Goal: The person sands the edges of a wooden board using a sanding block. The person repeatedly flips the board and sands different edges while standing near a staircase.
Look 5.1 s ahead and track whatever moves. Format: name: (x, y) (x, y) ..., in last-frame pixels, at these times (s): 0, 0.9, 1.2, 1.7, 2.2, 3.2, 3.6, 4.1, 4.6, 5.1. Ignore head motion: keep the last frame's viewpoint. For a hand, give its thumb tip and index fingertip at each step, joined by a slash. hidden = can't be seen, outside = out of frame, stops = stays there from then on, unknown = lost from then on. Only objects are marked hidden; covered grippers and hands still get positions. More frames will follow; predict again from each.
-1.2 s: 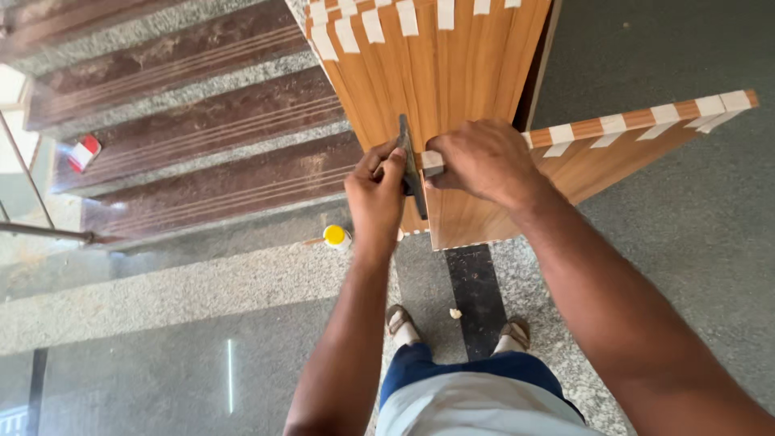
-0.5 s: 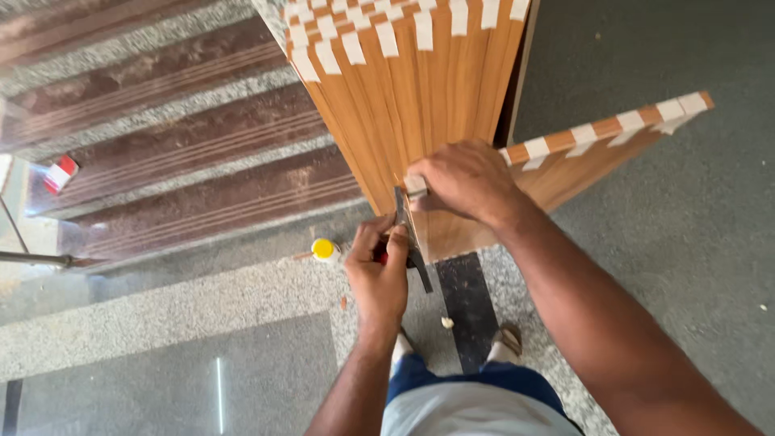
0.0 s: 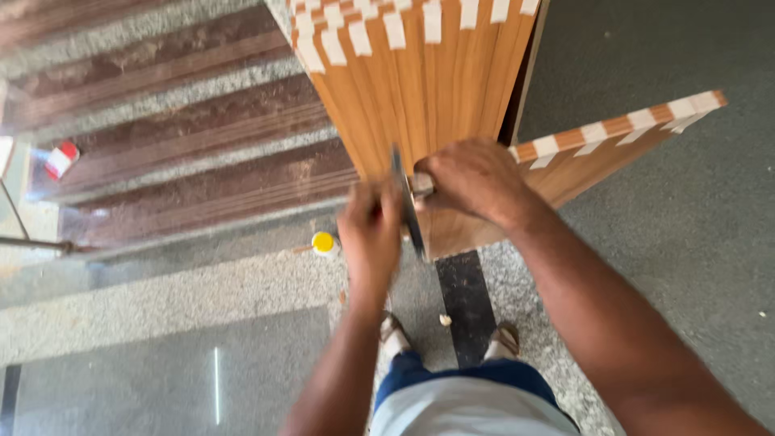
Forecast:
dark flat sanding tool: (406, 203) (418, 233) (420, 226) (421, 232) (419, 214) (409, 185) (422, 215) (413, 198) (415, 189) (406, 170)
wooden board with taped edge: (557, 179) (567, 178) (571, 180) (568, 180) (572, 187) (572, 185) (572, 177) (574, 180) (580, 178) (575, 182)
left hand: (389, 186)/(390, 182) (396, 197)/(398, 190) (399, 193)/(400, 190) (401, 199)/(404, 194) (399, 199)/(404, 202) (400, 185)/(402, 178) (402, 196)/(403, 190) (401, 190)/(401, 180) (405, 171)/(408, 162) (396, 163)/(395, 153)
right hand: (423, 209)/(429, 182) (421, 208)/(439, 187) (425, 207)/(441, 185) (427, 209)/(440, 188) (429, 205)/(443, 189) (427, 212)/(441, 187) (426, 207)/(441, 192) (422, 204)/(440, 186) (429, 200)/(446, 178) (424, 204)/(440, 185)

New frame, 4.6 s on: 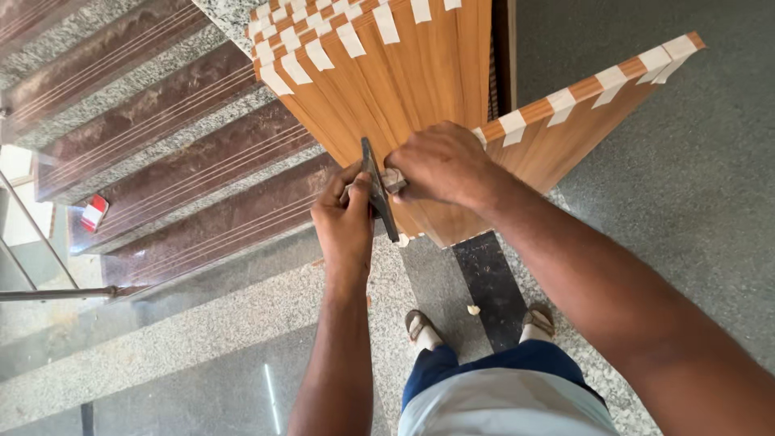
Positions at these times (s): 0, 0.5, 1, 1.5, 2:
dark flat sanding tool: (378, 190) (367, 173) (378, 181) (363, 154) (387, 297)
wooden board with taped edge: (545, 151) (540, 156) (541, 151) (537, 148) (502, 154)
left hand: (363, 175)/(367, 165) (353, 168)/(354, 158) (363, 165)/(367, 155) (344, 144)/(349, 133) (374, 285)/(377, 276)
right hand: (399, 198)/(412, 174) (394, 203)/(407, 182) (400, 189)/(414, 176) (406, 204)/(412, 166) (390, 156)/(406, 155)

